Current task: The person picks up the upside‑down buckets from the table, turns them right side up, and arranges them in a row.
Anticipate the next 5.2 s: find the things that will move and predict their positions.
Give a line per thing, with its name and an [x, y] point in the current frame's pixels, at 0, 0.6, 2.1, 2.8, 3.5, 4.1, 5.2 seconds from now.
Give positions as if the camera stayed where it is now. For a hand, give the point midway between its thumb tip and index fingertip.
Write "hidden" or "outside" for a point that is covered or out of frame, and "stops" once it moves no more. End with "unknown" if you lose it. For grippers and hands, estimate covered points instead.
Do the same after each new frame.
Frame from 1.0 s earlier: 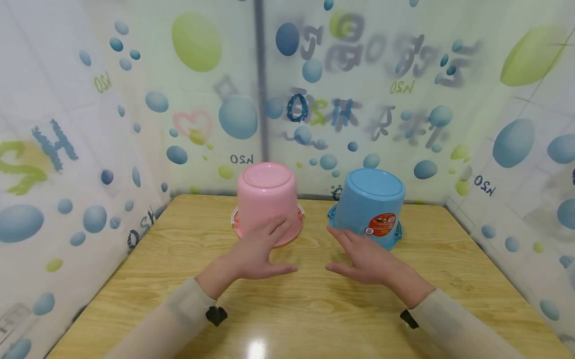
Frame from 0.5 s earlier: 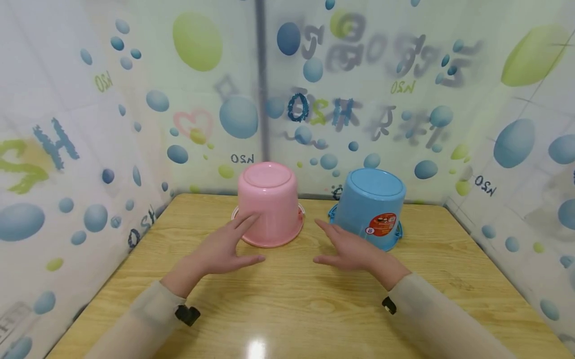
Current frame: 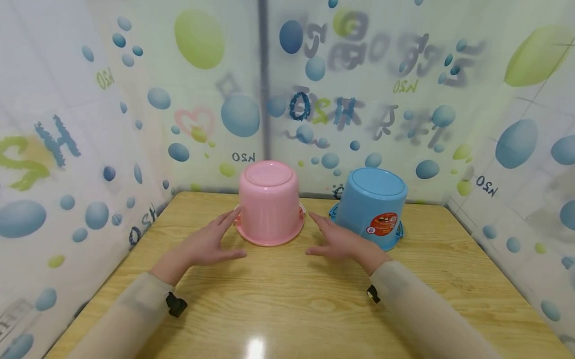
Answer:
pink plastic bucket: [270, 202] [270, 202] [266, 203] [265, 202] [263, 197] [264, 184] [264, 194]
left hand: [239, 229] [238, 225] [235, 221] [232, 218] [229, 212] [228, 203] [222, 192]
right hand: [303, 230] [295, 224] [289, 220] [288, 217] [288, 209] [291, 201] [295, 196]

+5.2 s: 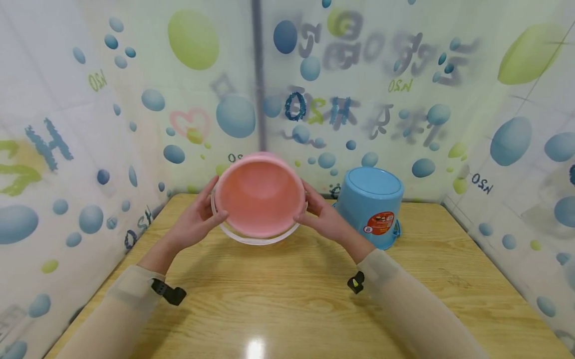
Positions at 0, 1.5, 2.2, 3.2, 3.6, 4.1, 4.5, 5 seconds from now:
left hand: [218, 193] [220, 194] [220, 185] [220, 183] [220, 183] [221, 180] stops
right hand: [292, 196] [297, 192] [298, 181] [292, 180] [291, 177] [291, 173] stops

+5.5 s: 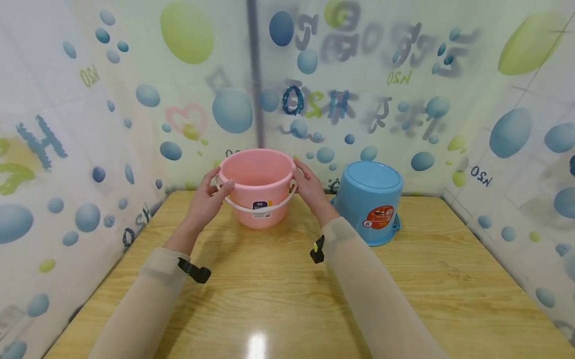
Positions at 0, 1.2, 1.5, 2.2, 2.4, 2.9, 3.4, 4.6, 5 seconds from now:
left hand: [221, 172] [236, 165] [261, 177] [312, 213] [322, 220] [333, 228] [336, 226] [336, 216] [337, 217]
right hand: [289, 163] [295, 173] [302, 187] [337, 226] [348, 231] [378, 239] [392, 230] [385, 227] [386, 230]

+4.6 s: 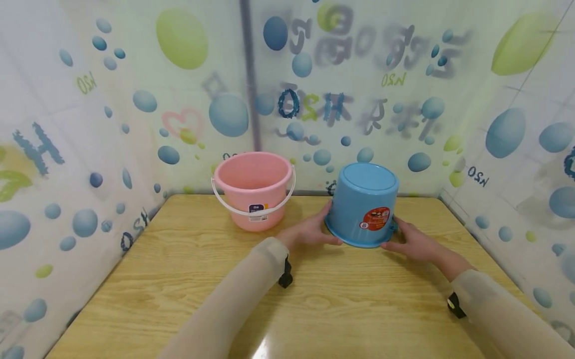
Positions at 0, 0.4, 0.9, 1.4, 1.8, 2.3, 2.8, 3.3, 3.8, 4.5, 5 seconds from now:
blue plastic bucket: [363, 205] [363, 205] [363, 203] [362, 199] [361, 194] [360, 188] [363, 196] [363, 200] [363, 199] [363, 208] [360, 214]
left hand: [332, 218] [334, 219] [331, 217] [328, 210] [327, 206] [325, 200] [325, 197] [321, 189] [319, 192] stops
right hand: [382, 228] [383, 231] [384, 230] [387, 224] [389, 218] [391, 211] [397, 205] [402, 203] stops

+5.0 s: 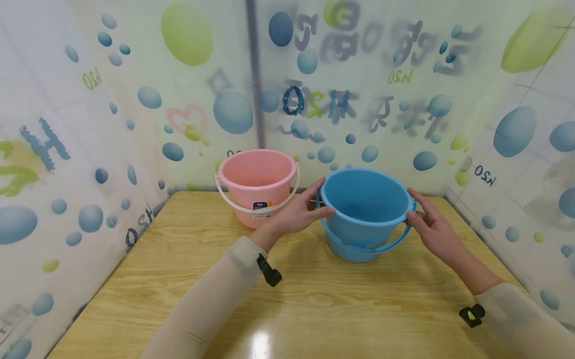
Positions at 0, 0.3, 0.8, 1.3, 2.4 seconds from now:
blue plastic bucket: [365, 212] [364, 213] [364, 207] [363, 202] [362, 195]
left hand: [325, 192] [324, 191] [329, 187] [328, 182] [326, 171]
right hand: [405, 200] [404, 198] [402, 187] [399, 183] [398, 179]

